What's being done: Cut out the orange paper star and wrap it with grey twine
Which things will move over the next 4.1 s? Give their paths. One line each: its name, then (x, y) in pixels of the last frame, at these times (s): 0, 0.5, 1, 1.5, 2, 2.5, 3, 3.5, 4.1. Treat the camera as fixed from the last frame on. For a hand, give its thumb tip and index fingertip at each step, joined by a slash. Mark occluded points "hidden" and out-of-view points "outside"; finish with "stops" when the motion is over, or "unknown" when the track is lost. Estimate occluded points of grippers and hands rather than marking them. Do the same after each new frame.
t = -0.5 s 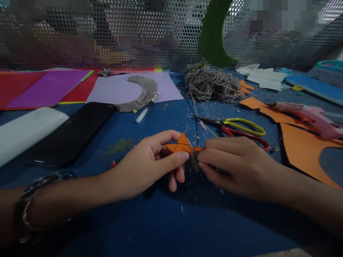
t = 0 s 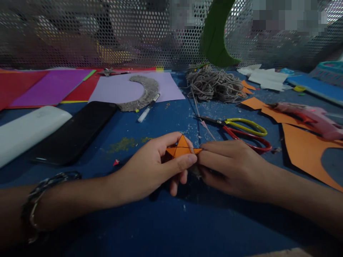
orange paper star: (183, 149) (180, 145) (183, 152) (181, 155) (184, 165) (185, 165) (182, 166) stops
grey twine strand: (194, 155) (196, 156) (207, 150) (205, 170) (204, 174) (202, 165) (202, 166) (205, 174) (207, 177)
left hand: (198, 156)/(188, 160) (194, 150)/(186, 158) (195, 157)/(188, 168) (190, 161)/(179, 171) (184, 166)/(190, 159) (182, 206)/(187, 183) (153, 247)/(183, 194) (157, 233)/(185, 192) (160, 220)/(185, 192)
right hand: (199, 162)/(204, 174) (204, 158)/(207, 169) (219, 145)/(232, 155) (224, 180)/(248, 185) (213, 177)/(231, 184) (209, 162)/(230, 166) (210, 163)/(231, 166) (221, 175)/(236, 178) (228, 180)/(248, 177)

